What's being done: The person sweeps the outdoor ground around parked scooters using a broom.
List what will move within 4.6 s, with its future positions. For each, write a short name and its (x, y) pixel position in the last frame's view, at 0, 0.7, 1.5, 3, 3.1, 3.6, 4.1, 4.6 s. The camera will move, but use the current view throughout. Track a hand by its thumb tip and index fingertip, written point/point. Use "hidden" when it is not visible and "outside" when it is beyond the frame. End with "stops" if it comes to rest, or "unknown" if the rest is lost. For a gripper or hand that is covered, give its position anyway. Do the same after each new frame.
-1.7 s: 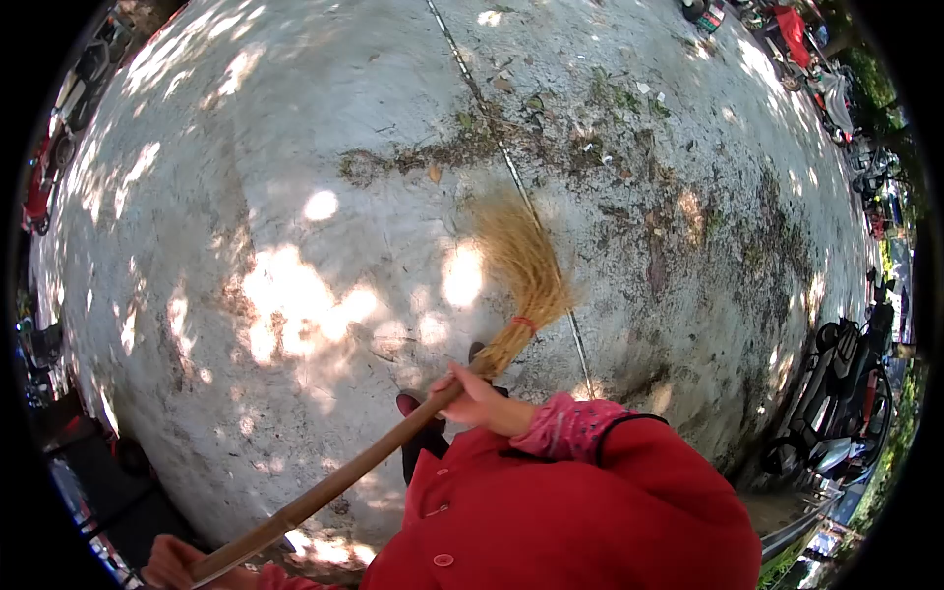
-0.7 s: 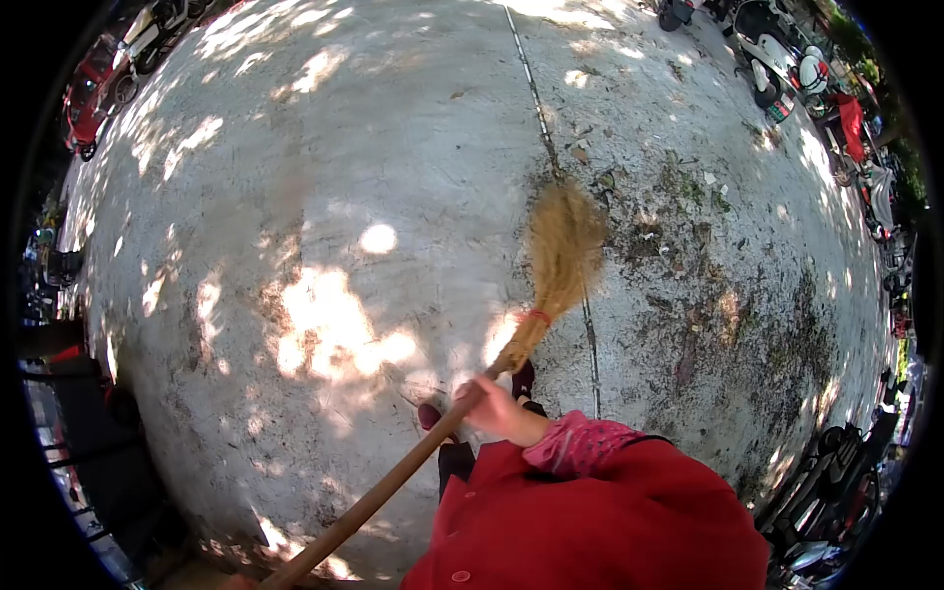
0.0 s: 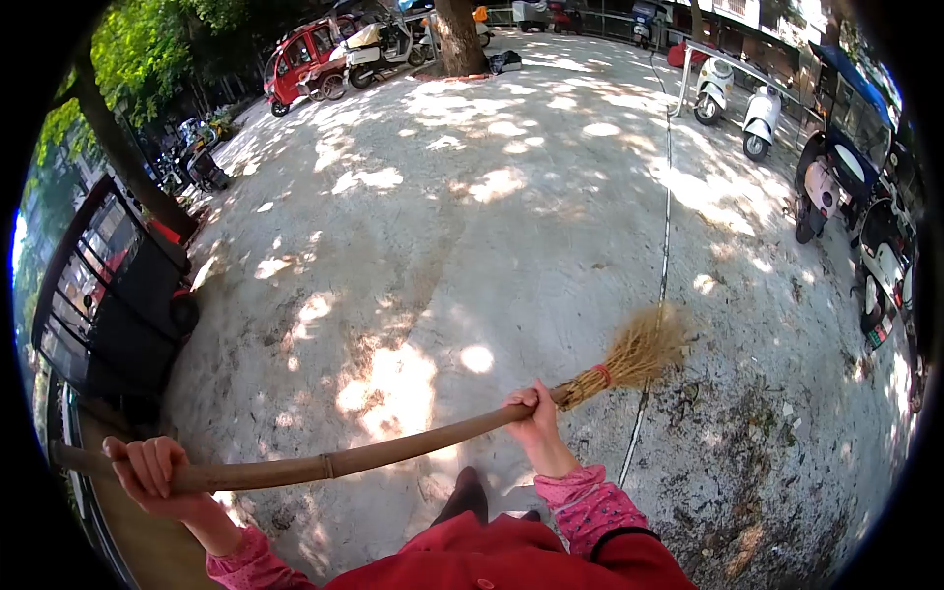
straw broom with bamboo handle: (450, 434) (457, 378) (637, 358) (687, 203) (708, 213) (678, 141) (643, 192) (661, 116)
left hand: (116, 461)/(116, 454) (308, 325)/(302, 324) (467, 249)/(469, 244) (616, 71)/(623, 84) (642, 99)/(643, 109) (635, 53)/(633, 48) (598, 124)/(593, 125) (637, 49)/(643, 51)
right hand: (536, 380)/(538, 399) (598, 379)/(591, 390) (681, 385)/(677, 393) (675, 236)/(673, 239) (713, 266)/(712, 268) (676, 179)/(680, 185) (719, 245)/(720, 245) (650, 142)/(654, 147)

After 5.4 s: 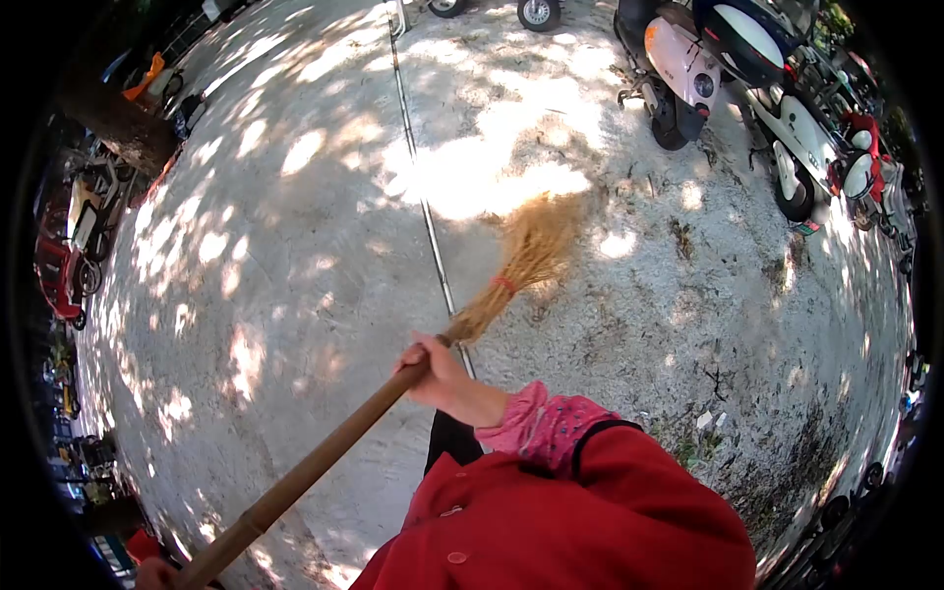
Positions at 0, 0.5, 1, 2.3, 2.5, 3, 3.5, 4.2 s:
straw broom with bamboo handle: (391, 392) (353, 290) hidden (305, 23) (288, 5) outside outside outside
right hand: (442, 344)/(451, 360) (436, 277)/(442, 288) unknown

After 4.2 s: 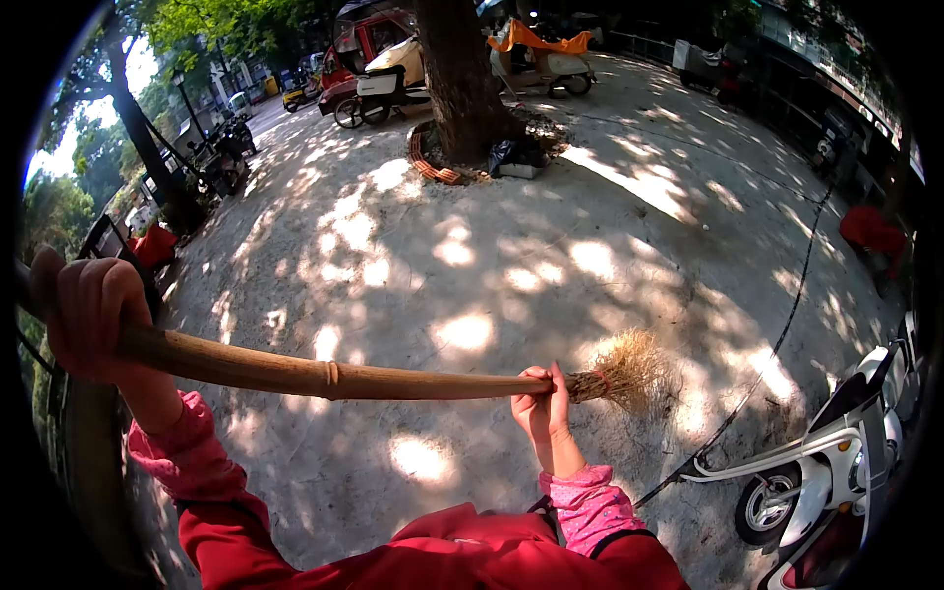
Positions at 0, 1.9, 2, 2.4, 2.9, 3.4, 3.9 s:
straw broom with bamboo handle: (443, 385) hidden (642, 171) (640, 175) (613, 116) (649, 129) (672, 111)

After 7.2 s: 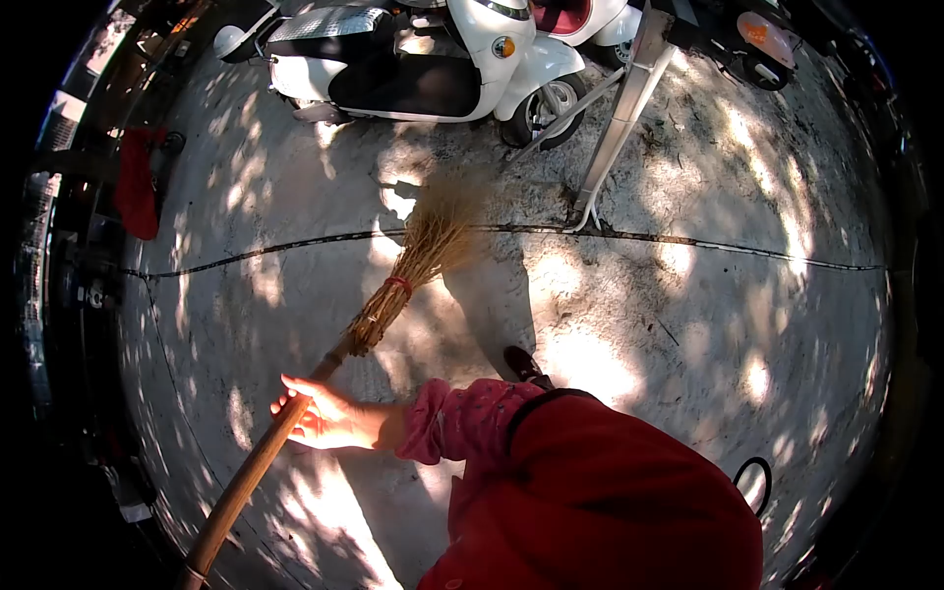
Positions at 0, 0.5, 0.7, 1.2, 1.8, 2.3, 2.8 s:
straw broom with bamboo handle: hidden (462, 546) (511, 547) (611, 535) (376, 536) (272, 445) (214, 324)

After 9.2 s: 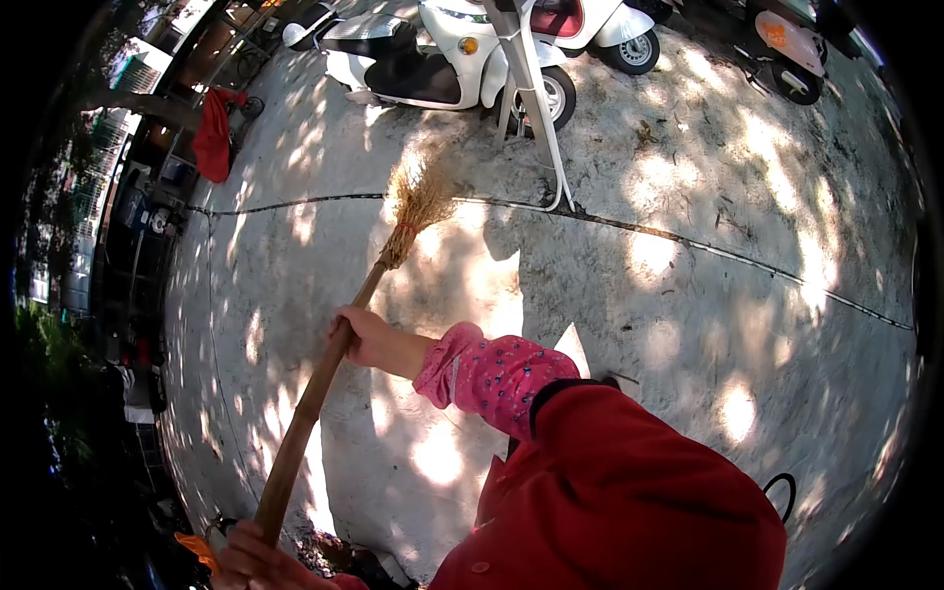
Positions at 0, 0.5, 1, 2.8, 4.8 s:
straw broom with bamboo handle: (333, 354) (394, 381) (438, 397) (815, 180) hidden

